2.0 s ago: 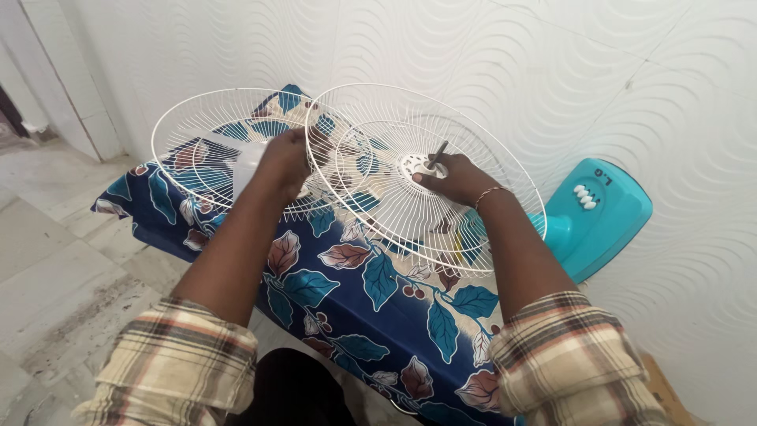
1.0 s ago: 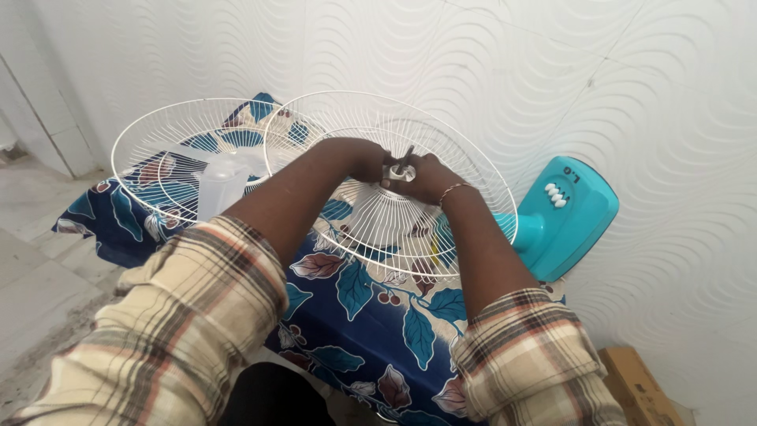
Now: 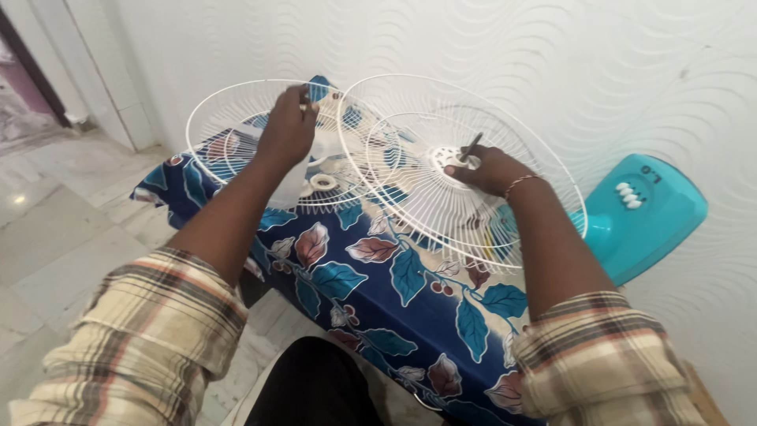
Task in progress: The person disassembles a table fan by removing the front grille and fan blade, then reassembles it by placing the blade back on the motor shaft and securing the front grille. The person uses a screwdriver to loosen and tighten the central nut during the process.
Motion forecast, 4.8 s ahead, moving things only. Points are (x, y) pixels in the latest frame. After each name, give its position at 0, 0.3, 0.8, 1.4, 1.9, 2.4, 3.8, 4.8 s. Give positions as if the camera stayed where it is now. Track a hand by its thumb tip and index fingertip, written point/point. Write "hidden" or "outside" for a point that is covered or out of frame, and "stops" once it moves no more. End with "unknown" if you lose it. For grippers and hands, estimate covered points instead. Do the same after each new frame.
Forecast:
white plastic lock nut ring: (323, 182) (323, 182) hidden hidden hidden (321, 48) (472, 118) (460, 153)
left hand: (317, 107)/(308, 95) (306, 167)/(304, 155) (323, 185)/(333, 184) (328, 183)/(336, 183) (310, 126)/(312, 111) (319, 46)/(312, 25) (476, 134)/(460, 112) (455, 169)/(461, 147)
right hand: (445, 173)/(463, 157) (445, 172)/(463, 156) (446, 171)/(464, 154) (444, 171)/(462, 153) (445, 172)/(463, 154) (445, 173)/(463, 155) (443, 177)/(478, 149) (452, 174)/(464, 151)

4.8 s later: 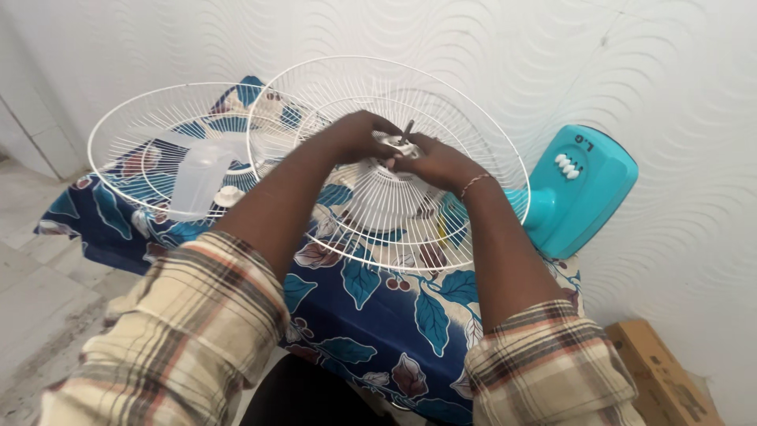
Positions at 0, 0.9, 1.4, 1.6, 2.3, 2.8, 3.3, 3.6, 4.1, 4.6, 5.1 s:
left hand: (397, 162)/(401, 138) (389, 170)/(394, 135) (382, 157)/(399, 136) (385, 159)/(395, 134) (385, 148)/(398, 128) (387, 146)/(394, 133) (387, 144)/(389, 136) (389, 145)/(391, 134) (381, 147)/(394, 133) stops

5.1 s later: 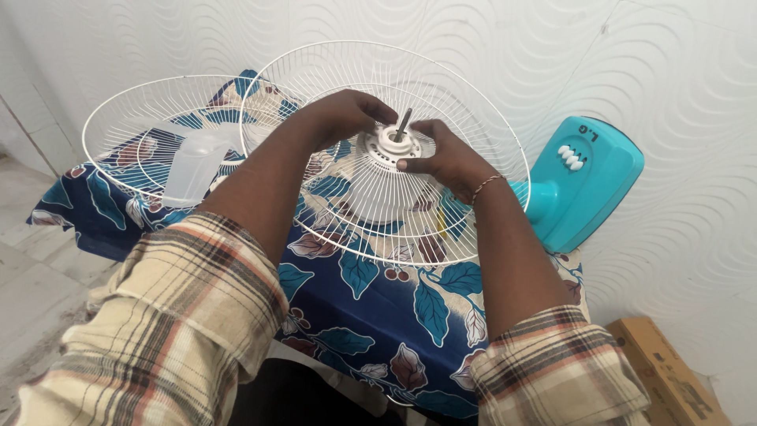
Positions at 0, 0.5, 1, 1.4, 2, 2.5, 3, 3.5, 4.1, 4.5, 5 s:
right hand: (400, 169)/(413, 136) (401, 167)/(415, 145) (404, 168)/(412, 143) (403, 169)/(418, 132) (404, 170)/(417, 132) (404, 169)/(415, 129) (404, 168)/(415, 158) (401, 168)/(408, 129) (402, 167)/(414, 135) (400, 170)/(410, 155) (403, 169)/(411, 149)

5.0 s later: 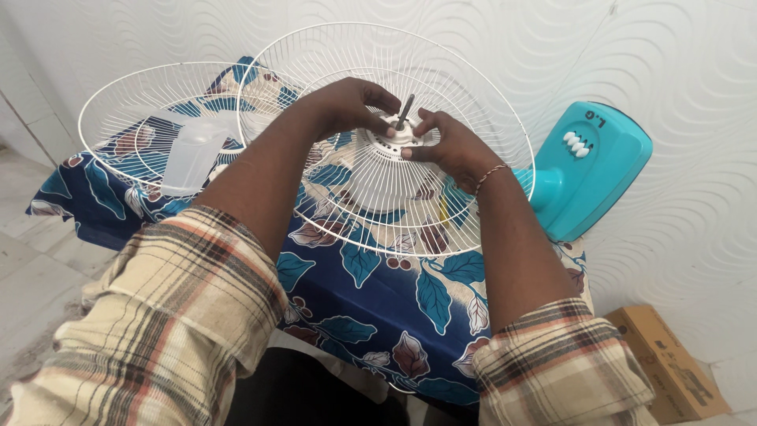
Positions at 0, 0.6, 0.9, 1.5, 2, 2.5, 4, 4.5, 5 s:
left hand: (388, 135)/(395, 106) (386, 123)/(397, 108) (399, 146)/(398, 111) (403, 147)/(391, 109) (384, 134)/(396, 108) (406, 147)/(392, 110) (401, 147)/(390, 111) (385, 141)/(392, 109) (382, 129)/(394, 108)
right hand: (403, 157)/(412, 137) (404, 158)/(410, 118) (403, 159)/(412, 113) (405, 160)/(409, 122) (405, 160)/(412, 123) (405, 160)/(411, 113) (403, 157)/(410, 114) (404, 157)/(414, 141) (403, 158)/(410, 150)

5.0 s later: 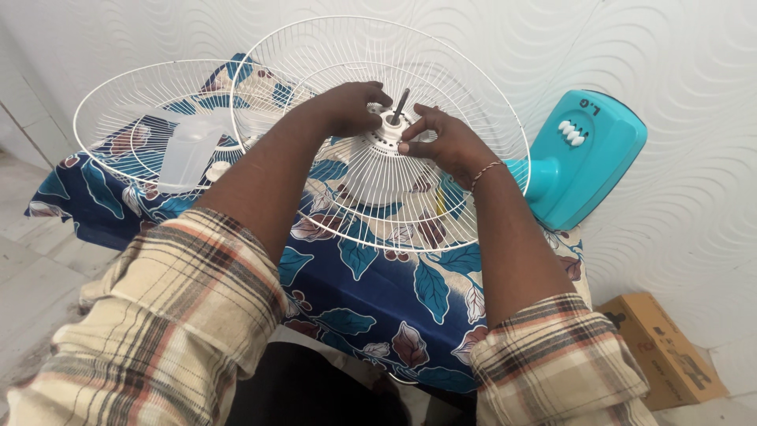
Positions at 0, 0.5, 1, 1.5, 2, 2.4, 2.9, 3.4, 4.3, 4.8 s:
left hand: (378, 124)/(389, 103) (397, 140)/(387, 104) (388, 140)/(387, 102) (375, 127)/(387, 104) (396, 142)/(386, 107) (401, 142)/(387, 107) (404, 144)/(388, 106) (399, 141)/(387, 105) (387, 134)/(390, 105) (400, 142)/(387, 106)
right hand: (399, 152)/(406, 144) (400, 152)/(410, 106) (398, 150)/(403, 119) (400, 151)/(410, 143) (398, 151)/(401, 110) (393, 148)/(404, 112) (384, 160)/(411, 107) (382, 163)/(401, 107) (400, 154)/(412, 108) (391, 157)/(403, 106)

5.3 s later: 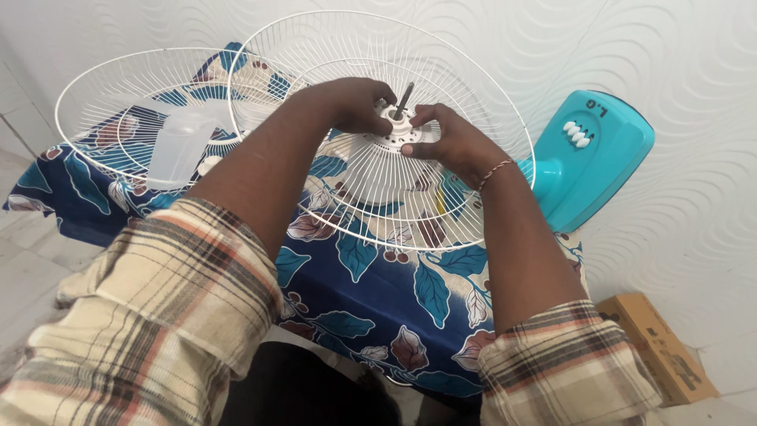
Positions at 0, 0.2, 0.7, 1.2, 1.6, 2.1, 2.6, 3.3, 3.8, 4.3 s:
left hand: (384, 135)/(390, 100) (381, 132)/(389, 101) (377, 127)/(389, 101) (406, 141)/(385, 100) (399, 137)/(386, 101) (408, 139)/(392, 93) (403, 138)/(375, 81) (382, 133)/(379, 90) (375, 118)/(380, 93) (372, 108)/(377, 99)
right hand: (402, 155)/(412, 129) (405, 152)/(413, 134) (401, 153)/(405, 111) (400, 150)/(400, 109) (392, 148)/(406, 107) (393, 147)/(404, 104) (395, 154)/(404, 106) (397, 148)/(411, 121) (402, 141)/(411, 131) (402, 141)/(406, 102)

